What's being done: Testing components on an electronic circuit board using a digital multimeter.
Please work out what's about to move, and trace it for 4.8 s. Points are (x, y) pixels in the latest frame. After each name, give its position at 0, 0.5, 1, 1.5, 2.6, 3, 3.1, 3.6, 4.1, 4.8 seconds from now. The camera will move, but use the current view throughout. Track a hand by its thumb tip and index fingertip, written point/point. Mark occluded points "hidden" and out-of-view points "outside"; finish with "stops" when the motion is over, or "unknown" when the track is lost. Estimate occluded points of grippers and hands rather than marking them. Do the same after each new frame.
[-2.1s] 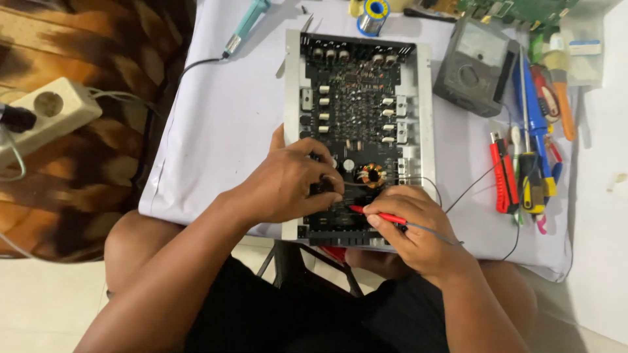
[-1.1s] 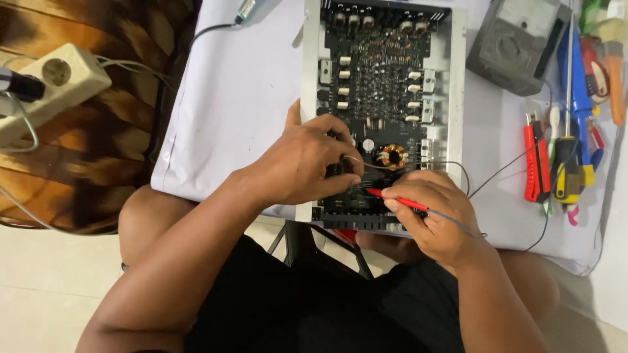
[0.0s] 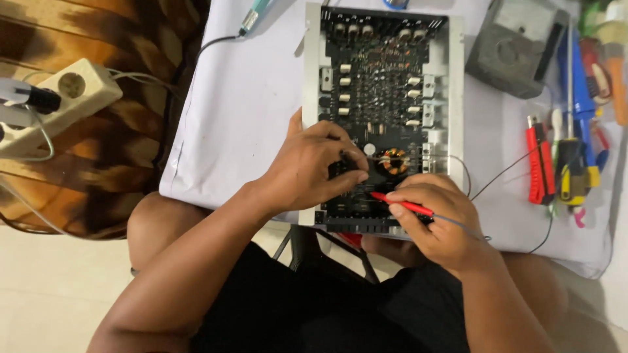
red multimeter probe: (403, 204) (410, 192) (402, 204) (393, 207) (391, 196) (386, 201) (385, 199) (384, 193) (398, 195) (379, 205)
black multimeter probe: (344, 159) (343, 154) (339, 149) stops
left hand: (364, 173)/(358, 171) (365, 167)/(364, 158) (364, 158)/(361, 149) stops
right hand: (393, 203)/(391, 196) (399, 206)/(389, 199) (393, 213)/(382, 200) (380, 204)/(378, 197) (380, 200)/(374, 189) (371, 198)/(372, 195) (367, 197)/(367, 193) (370, 193)/(368, 195) (384, 192)/(380, 193) (367, 208)/(355, 201)

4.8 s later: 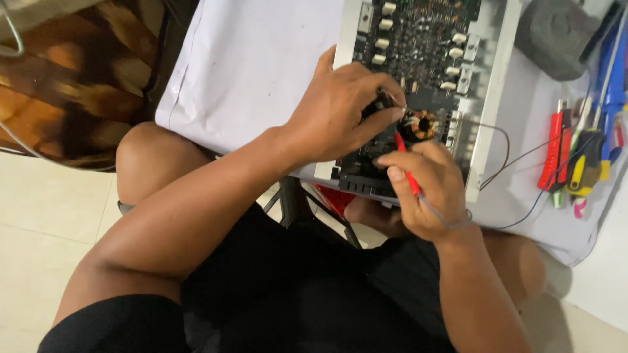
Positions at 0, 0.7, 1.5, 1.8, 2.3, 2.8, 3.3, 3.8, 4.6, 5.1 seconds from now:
red multimeter probe: (407, 169) (407, 166) (409, 166) (408, 160) (410, 156) (437, 163) (427, 172) (435, 164) (445, 162) (427, 173)
black multimeter probe: (381, 96) (378, 96) (376, 96) (376, 98) (373, 96) (373, 96) (372, 113) (376, 116) (372, 103) (372, 103)
left hand: (400, 113)/(398, 107) (396, 114)/(392, 108) (396, 114)/(392, 110) (396, 114)/(393, 110) (400, 105)/(396, 97) (401, 108)/(393, 104) (392, 126)/(388, 119) (393, 131)/(390, 122) (391, 122)/(386, 117) (389, 127)/(384, 119)
right hand: (395, 170)/(381, 162) (394, 166)/(383, 159) (396, 165)/(381, 158) (396, 159)/(382, 156) (396, 157)/(382, 153) (429, 158)/(413, 149) (412, 165)/(407, 165) (422, 158)/(418, 155) (444, 159)/(424, 147) (405, 153)/(401, 147)

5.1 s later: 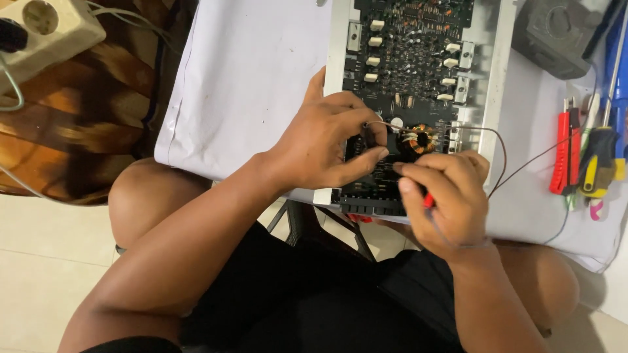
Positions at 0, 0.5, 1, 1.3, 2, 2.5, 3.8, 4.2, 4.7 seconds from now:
red multimeter probe: (429, 196) (418, 187) (445, 186) (424, 192) (425, 190) (424, 192) (417, 198) stops
black multimeter probe: (365, 130) (366, 133) (370, 144) stops
left hand: (384, 154)/(379, 145) (381, 154)/(376, 146) (388, 163)/(383, 150) stops
right hand: (404, 177)/(400, 170) (406, 180)/(382, 179) (442, 182)/(422, 173) (411, 182)/(409, 175) (413, 183)/(406, 181) (412, 184)/(405, 181) (406, 185)/(398, 186) stops

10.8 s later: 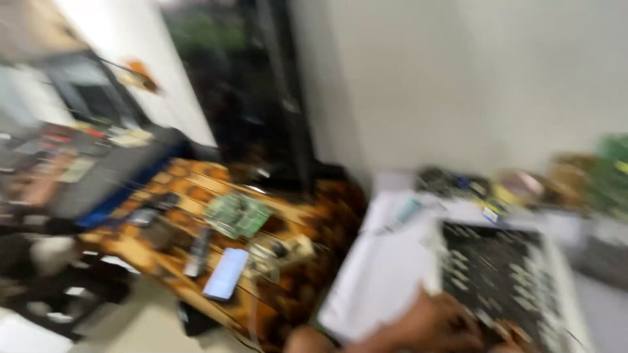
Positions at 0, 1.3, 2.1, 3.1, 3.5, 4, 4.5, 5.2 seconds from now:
red multimeter probe: hidden outside outside outside outside stops
left hand: (469, 323)/(467, 315) (480, 316)/(475, 308) (481, 320)/(479, 315) (474, 318)/(472, 313) stops
right hand: (465, 348)/(461, 345) outside (509, 349)/(504, 344) (508, 352)/(505, 344) outside/(499, 346) stops

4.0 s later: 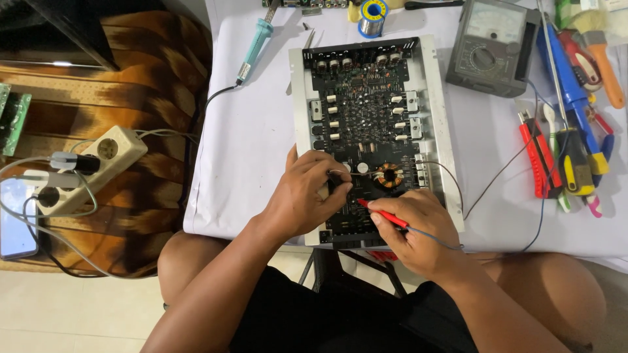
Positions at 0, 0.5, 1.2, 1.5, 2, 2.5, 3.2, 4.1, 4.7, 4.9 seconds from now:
red multimeter probe: (384, 214) (386, 216) (383, 215) (383, 217) (375, 220) stops
right hand: (376, 214)/(370, 208) (375, 215)/(371, 210) (374, 215)/(370, 208) (373, 217)/(369, 211) (367, 219)/(363, 215) (366, 223)/(360, 217) stops

